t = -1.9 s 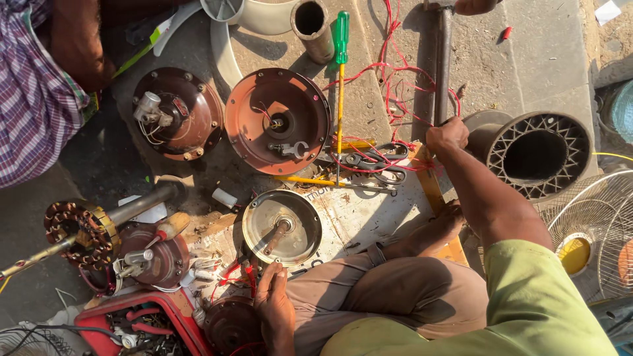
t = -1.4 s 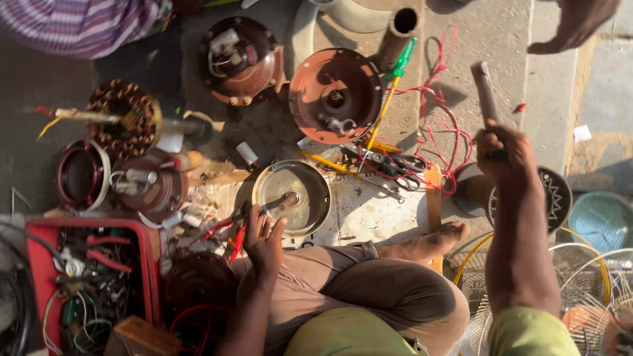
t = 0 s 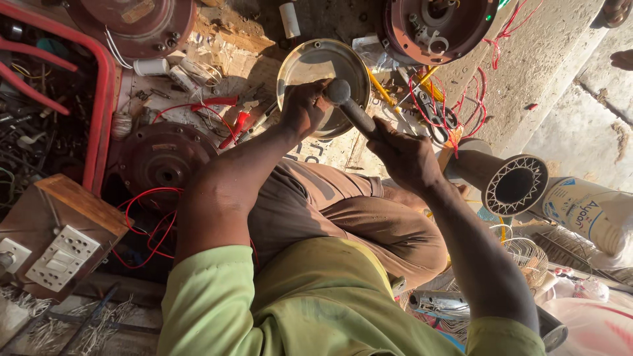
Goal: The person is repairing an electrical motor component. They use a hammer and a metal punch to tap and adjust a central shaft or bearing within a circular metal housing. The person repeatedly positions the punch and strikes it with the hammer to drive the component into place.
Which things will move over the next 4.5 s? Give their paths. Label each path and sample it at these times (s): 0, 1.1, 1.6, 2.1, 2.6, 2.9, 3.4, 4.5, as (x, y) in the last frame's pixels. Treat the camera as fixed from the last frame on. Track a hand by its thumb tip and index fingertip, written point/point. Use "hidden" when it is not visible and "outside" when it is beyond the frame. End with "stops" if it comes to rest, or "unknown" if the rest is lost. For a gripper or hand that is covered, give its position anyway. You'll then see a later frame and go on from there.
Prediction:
hammer with dark metal handle: (364, 124) (401, 131) (411, 161) (403, 177) (398, 178) (432, 197) (400, 172) (398, 145)
round silver motor housing with central shaft: (323, 88) (317, 86) (318, 80) (308, 84) (300, 79) (329, 88) (333, 97) (338, 96)
left hand: (327, 96)/(331, 90) (327, 96)/(328, 93) (329, 79)/(329, 73) (312, 65)/(296, 61) (308, 77)/(293, 68) (334, 106)/(332, 88) (304, 122)/(301, 106) (101, 150)/(91, 147)
right hand: (373, 145)/(378, 119) (383, 142)/(387, 114) (412, 181)/(417, 162) (409, 193)/(418, 176) (402, 165)/(405, 161) (359, 141)/(352, 140) (386, 145)/(389, 143) (381, 156)/(390, 139)

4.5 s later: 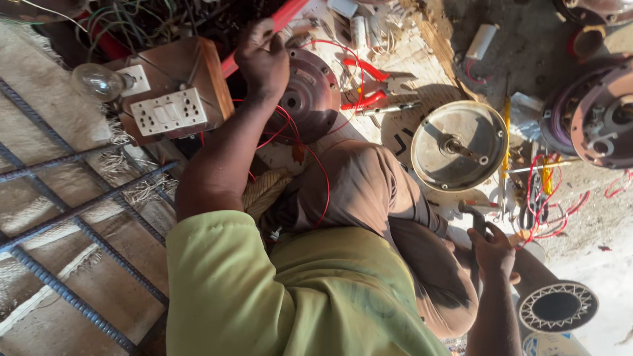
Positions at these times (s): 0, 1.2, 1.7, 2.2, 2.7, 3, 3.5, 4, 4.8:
hammer with dark metal handle: (484, 232) (479, 261) (485, 273) (485, 273) (485, 273) (485, 273) (485, 273) (485, 273) (570, 311)
round silver motor housing with central shaft: (458, 145) (458, 145) (458, 145) (458, 145) (458, 145) (483, 146) (473, 134) (469, 136) (482, 130)
thin metal punch: hidden hidden (268, 16) (581, 250) (588, 209) (581, 202) (608, 213) (590, 203) (592, 204)
left hand: (277, 34)/(273, 25) outside (247, 34)/(244, 24) (554, 242)/(559, 226) (506, 189)/(509, 171) (561, 198)/(590, 184) (564, 194)/(578, 190) (568, 197)/(556, 196) (586, 206)/(584, 201)
right hand: (469, 232)/(485, 224) (482, 261)/(498, 262) (531, 252)/(546, 245) (567, 267)/(581, 261) (579, 204)/(586, 207) (576, 199)/(582, 198) (600, 214)/(620, 211) (605, 227)/(627, 221) outside

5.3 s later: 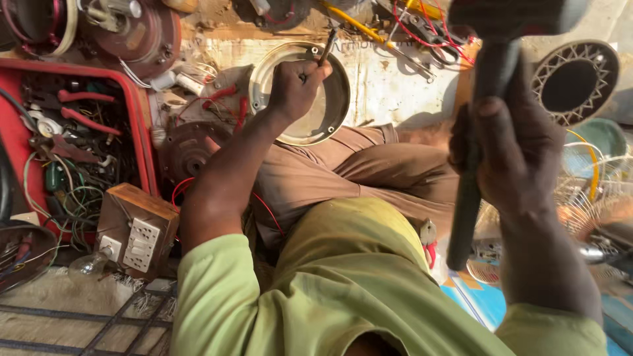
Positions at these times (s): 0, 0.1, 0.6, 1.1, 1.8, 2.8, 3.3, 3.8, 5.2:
hammer with dark metal handle: (483, 124) (481, 133) (440, 111) (378, 76) (444, 122) (396, 102) (412, 95) (394, 98) (492, 137)
round silver motor housing with central shaft: (299, 94) (303, 98) (309, 90) (315, 99) (310, 88) (318, 94) (323, 93) (328, 81) (329, 76)
thin metal punch: (325, 51) (328, 56) (331, 47) (340, 66) (339, 65) (320, 52) (368, 48) (362, 66) (362, 59)
left hand: (330, 76)/(331, 77) (329, 73)/(329, 73) (337, 67)/(338, 63) (342, 84)/(347, 83) (343, 81)/(341, 79) (338, 69)/(339, 68) (332, 52)/(332, 56) (349, 70)/(340, 58) (368, 68)/(362, 63)
right hand: (476, 120)/(480, 72) (481, 114)/(488, 66) (395, 102)/(418, 71) (344, 66)/(367, 36) (425, 89)/(424, 62) (364, 80)/(365, 31) (390, 57)/(386, 50) (373, 73)/(371, 68) (461, 109)/(468, 66)

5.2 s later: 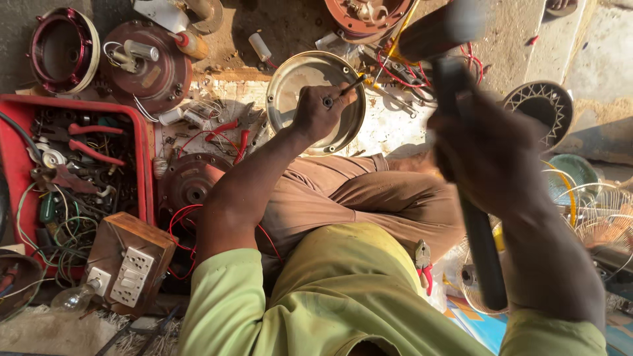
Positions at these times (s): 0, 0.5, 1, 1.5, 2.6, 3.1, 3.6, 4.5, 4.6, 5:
hammer with dark metal handle: (465, 148) (425, 153) (398, 158) (395, 165) (395, 165) (395, 165) (395, 165) (395, 165) (395, 165) (403, 175)
round silver motor housing with central shaft: (315, 104) (302, 111) (296, 101) (312, 96) (318, 103) (302, 109) (305, 108) (310, 107) stops
thin metal punch: (349, 88) (397, 118) (397, 118) (452, 98) (420, 52) (448, 94) (386, 91) (339, 90) (339, 93) (331, 77)
left hand: (353, 96)/(348, 91) (334, 100)/(333, 97) (297, 60)/(303, 70) (323, 59)/(326, 73) (326, 101)/(324, 85) (290, 81)/(282, 80) (310, 114)/(326, 105) (338, 102)/(335, 95) (336, 102)/(335, 106) (335, 86)/(329, 102)
right hand: (438, 128)/(441, 93) (431, 143)/(437, 103) (378, 147)/(381, 120) (436, 107)/(442, 109) (424, 74)/(421, 61) (485, 87)/(480, 93) (401, 102)/(407, 88) (336, 100)/(338, 92) (337, 104)/(339, 92) (387, 148)/(393, 124)

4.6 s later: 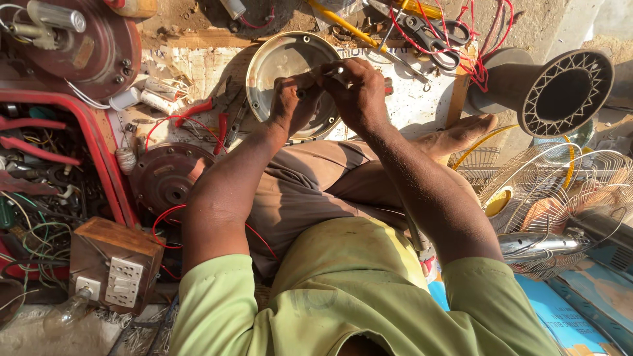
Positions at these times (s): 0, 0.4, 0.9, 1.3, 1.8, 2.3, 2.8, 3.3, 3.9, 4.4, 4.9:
hammer with dark metal handle: (396, 163) (397, 161) (430, 147) (564, 206) (448, 130) (393, 156) stops
round silver motor housing with central shaft: (298, 86) (297, 87) (290, 79) (286, 70) (287, 76) (292, 96) (294, 113) (292, 117) (272, 102) (293, 92) (294, 85)
thin metal punch: (328, 75) (319, 54) (335, 56) (338, 48) (312, 157) hidden hidden hidden (383, 62) (332, 82) (338, 73)
left hand: (325, 80)/(323, 84) (324, 61)/(317, 79) (326, 68)/(330, 65) (330, 63)/(329, 61) (314, 48)/(314, 39) (302, 49)/(310, 50) (286, 45)/(294, 51) (280, 40)/(281, 61) (295, 46)/(294, 53) (340, 93)/(333, 56) (343, 80)/(346, 72)
right hand: (326, 84)/(328, 70) (380, 129)/(387, 102) (415, 119)/(428, 62) (459, 134)/(444, 120) (438, 106)/(471, 55) (361, 133)/(363, 105) (339, 127)/(340, 115) (328, 123)/(327, 115) (447, 43)/(462, 25) (359, 78)/(362, 60) (356, 85)/(360, 60)

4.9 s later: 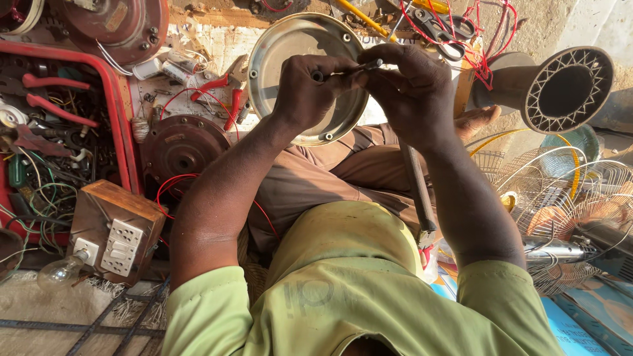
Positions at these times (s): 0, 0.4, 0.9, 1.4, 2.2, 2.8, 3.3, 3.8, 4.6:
hammer with dark metal handle: (412, 163) (410, 156) (460, 136) (536, 173) (418, 119) (420, 121) (400, 119) (459, 124) (500, 130)
round silver motor housing with central shaft: (309, 79) (307, 87) (307, 86) (310, 79) (319, 82) (324, 95) (318, 93) (313, 84) (295, 89)
thin metal punch: (358, 68) (352, 70) (355, 63) (365, 73) (376, 77) (367, 92) (362, 86) (358, 70) (324, 61)
left hand: (359, 76)/(362, 69) (349, 75)/(348, 61) (350, 71)/(342, 70) (360, 76)/(359, 67) (364, 78)/(366, 66) (371, 84)/(334, 92) (373, 79)/(369, 68) (363, 69)/(359, 56) (335, 62)/(331, 60)
right hand: (372, 83)/(379, 58) (391, 116)/(401, 94) (456, 121)/(471, 65) (469, 136)/(461, 147) (386, 63)/(390, 33) (405, 43)/(399, 50) (377, 65)/(369, 62) (435, 107)/(462, 33) (496, 113)/(546, 33)

